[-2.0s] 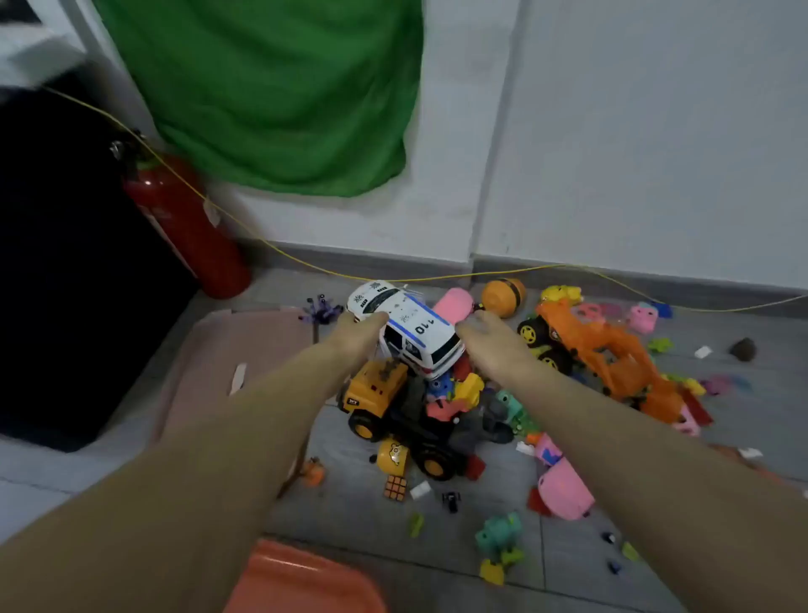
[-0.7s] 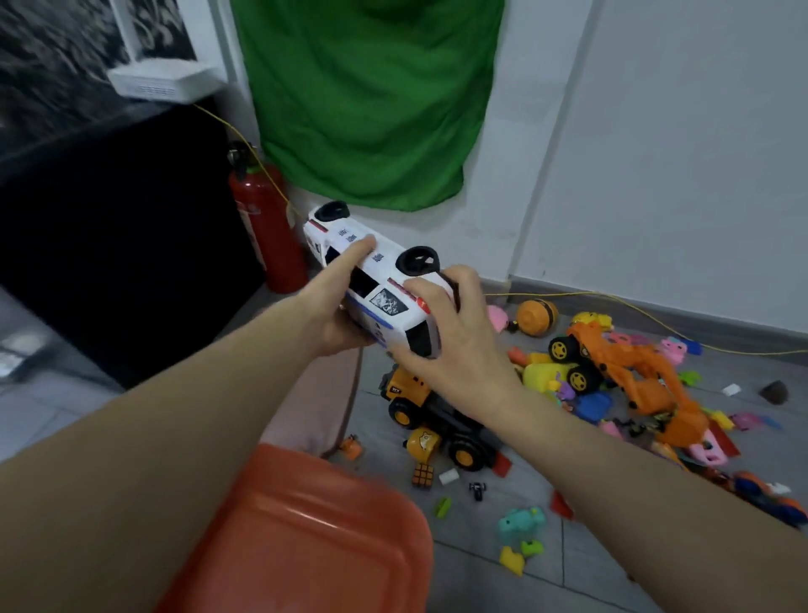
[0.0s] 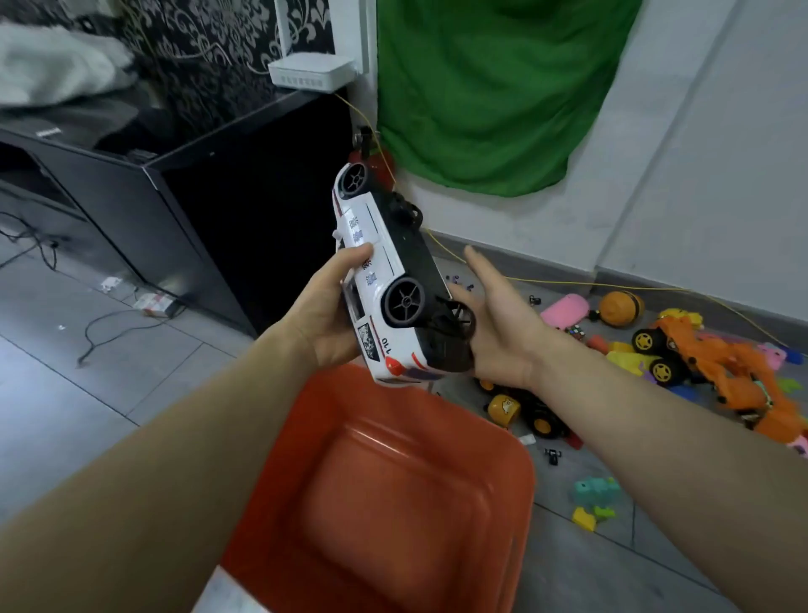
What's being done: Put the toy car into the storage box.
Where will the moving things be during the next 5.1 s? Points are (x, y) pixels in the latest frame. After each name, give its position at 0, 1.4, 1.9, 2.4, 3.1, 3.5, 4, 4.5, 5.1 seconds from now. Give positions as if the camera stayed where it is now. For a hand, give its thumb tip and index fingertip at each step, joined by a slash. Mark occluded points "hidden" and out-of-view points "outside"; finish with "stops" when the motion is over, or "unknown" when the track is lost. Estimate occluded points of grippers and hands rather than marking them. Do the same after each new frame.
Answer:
white toy police car: (398, 276) (369, 437) (377, 447) (379, 461) (399, 466) stops
yellow and black toy truck: (528, 407) (528, 407) (528, 407) (528, 407) (528, 407) (525, 382) (520, 334) (375, 438) (357, 560)
right hand: (460, 254)/(409, 289) (406, 499)/(369, 419) (420, 497)/(398, 437) (440, 503)/(401, 452) (599, 364)/(629, 368) (566, 367)/(588, 370) (587, 309)/(588, 329) (423, 403)/(434, 435) (393, 557)/(393, 575)

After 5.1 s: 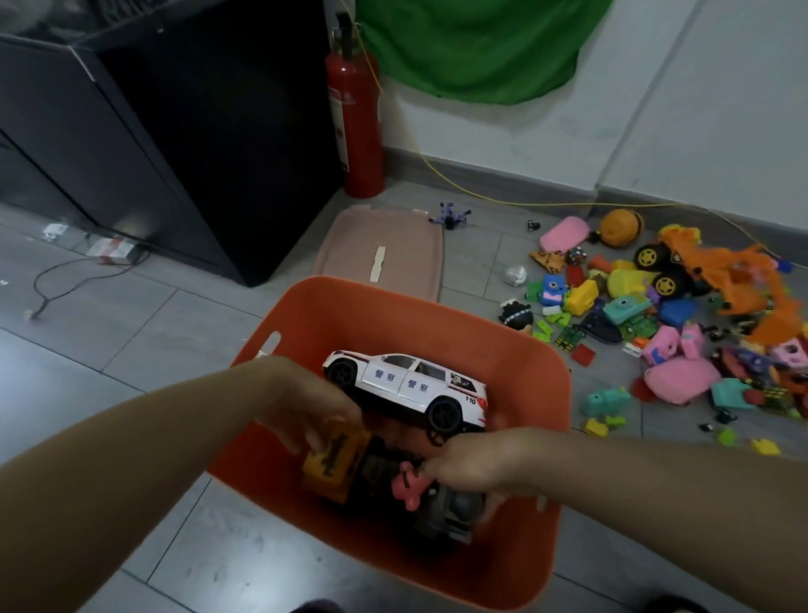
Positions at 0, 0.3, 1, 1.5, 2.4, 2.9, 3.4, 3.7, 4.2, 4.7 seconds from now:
yellow and black toy truck: (385, 483) (395, 484) (405, 480) stops
orange toy excavator: (713, 278) (713, 278) (713, 278) (713, 278) (728, 220) (590, 239) (405, 325) (390, 399) (379, 407) (381, 407)
left hand: (361, 424)/(347, 433) (381, 444)/(358, 412) (623, 251)/(607, 251) (664, 306)/(646, 278) (660, 251)/(618, 215) (556, 148)/(508, 174) (338, 257)/(332, 291) (348, 337)/(337, 347) (334, 357)/(317, 366) (337, 356)/(330, 352)
right hand: (425, 475)/(424, 492) (441, 484)/(454, 494) (663, 263)/(658, 262) (707, 322)/(716, 292) (726, 268)/(739, 235) (619, 192)/(632, 205) (421, 287)/(431, 287) (404, 367)/(408, 381) (404, 490)/(426, 423) (432, 482)/(427, 424)

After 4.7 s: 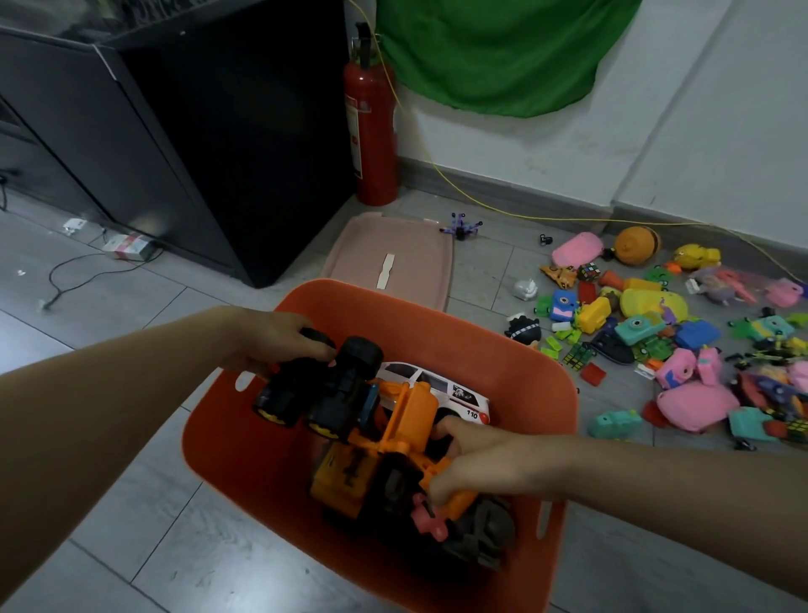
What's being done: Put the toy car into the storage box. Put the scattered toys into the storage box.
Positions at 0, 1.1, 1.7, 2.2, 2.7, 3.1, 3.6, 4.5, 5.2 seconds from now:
pink oval case: (697, 404) (697, 404) (697, 404) (697, 404) (697, 404) (697, 404) (697, 404) (638, 385) (650, 382)
teal toy camera: (615, 423) (615, 423) (615, 423) (615, 423) (615, 423) (615, 423) (623, 409) (620, 413) (615, 403)
teal toy camera: (751, 423) (751, 423) (751, 423) (751, 423) (751, 423) (751, 423) (751, 423) (643, 424) (644, 412)
orange toy space shuttle: hidden hidden hidden hidden outside outside (764, 416) (691, 452) (666, 488)
pink toy camera: hidden hidden hidden hidden (718, 355) (718, 355) (718, 355) (718, 355) (687, 358)
pink toy camera: hidden hidden hidden hidden (735, 355) (735, 355) (735, 355) (735, 355) (717, 365)
left hand: (336, 362)/(330, 357) (373, 391)/(348, 351) (363, 380)/(343, 353) (410, 394)/(394, 364) (655, 403)/(616, 345) (607, 456)/(625, 406) (630, 429)/(621, 364) (645, 434)/(634, 371) (659, 392)/(644, 389)
right hand: (427, 499)/(425, 437) (455, 480)/(468, 468) (471, 482)/(441, 469) (531, 298)/(527, 302) (695, 383)/(710, 364) (698, 394)/(684, 413) (774, 383)/(772, 380) (695, 377)/(689, 376) (681, 364)/(683, 367)

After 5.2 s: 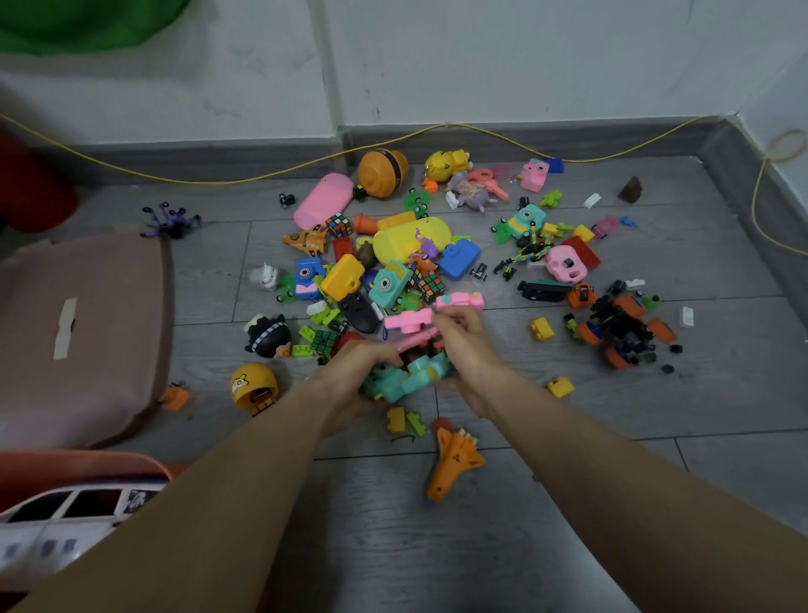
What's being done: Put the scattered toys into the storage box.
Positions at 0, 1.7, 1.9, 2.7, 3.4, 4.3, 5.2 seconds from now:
pink oval case: (418, 339) (63, 510) stops
teal toy camera: (385, 383) outside stops
teal toy camera: (427, 370) outside outside outside (427, 461) (432, 427) (392, 396)
orange toy space shuttle: (453, 460) (453, 460) (453, 460) (428, 492) (461, 434) (447, 423) (428, 389)
pink toy camera: (409, 320) (417, 338) stops
right hand: (430, 313)/(433, 315) (27, 456)/(39, 447) (249, 400)/(263, 398) (397, 487)/(421, 404) (509, 385)/(530, 352) (463, 387)/(453, 393) (413, 396)/(439, 360)

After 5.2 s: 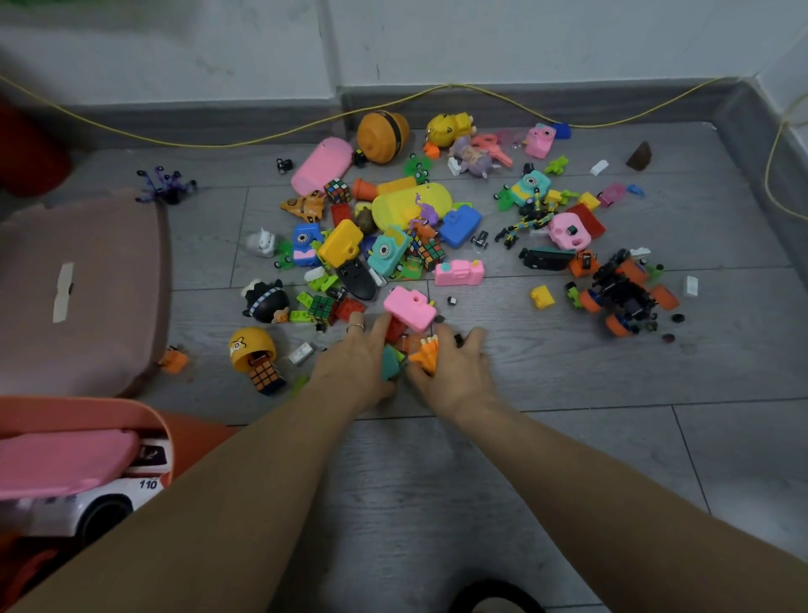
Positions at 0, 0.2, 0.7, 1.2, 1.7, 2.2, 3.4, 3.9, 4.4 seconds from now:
teal toy camera: (390, 363) (387, 347) (392, 349) (388, 348) (405, 355) (387, 331) (169, 498) stops
orange toy space shuttle: (425, 354) (422, 354) (425, 352) (426, 351) (442, 342) (448, 319) (84, 522) hidden hidden
left hand: (391, 387)/(385, 315) (387, 366)/(383, 310) (391, 358)/(399, 310) (383, 374)/(384, 318) (407, 374)/(400, 326) (395, 350)/(383, 319) outside (279, 352)/(283, 353) (415, 406)/(412, 339)
right hand: (410, 361)/(438, 326) (407, 366)/(432, 331) (413, 373)/(428, 331) (422, 371)/(431, 323) (437, 359)/(446, 327) (415, 333)/(433, 317) (12, 481)/(64, 425) (427, 394)/(444, 353) (497, 530)/(498, 491)

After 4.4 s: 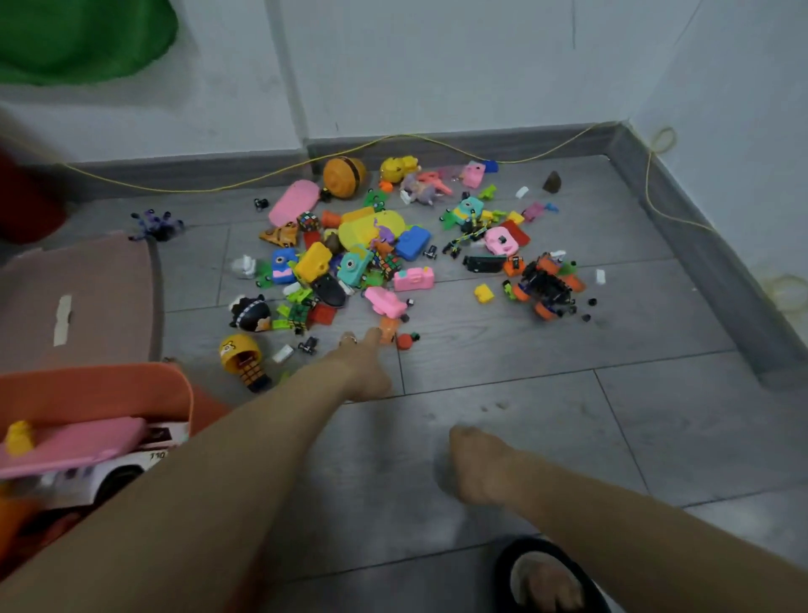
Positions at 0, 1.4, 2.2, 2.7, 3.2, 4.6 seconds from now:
black stunt car with orange wheels: (545, 284) (512, 308) (397, 246) outside (62, 596) hidden
small orange and red toy pieces: (394, 334) hidden (328, 313) hidden hidden hidden
left hand: (383, 380)/(377, 329) (435, 351)/(445, 329) (331, 289)/(321, 288) unknown
right hand: (458, 476)/(459, 450) (510, 316)/(516, 273) (384, 252)/(394, 242) outside (121, 363)/(120, 340) (550, 295)/(562, 292)

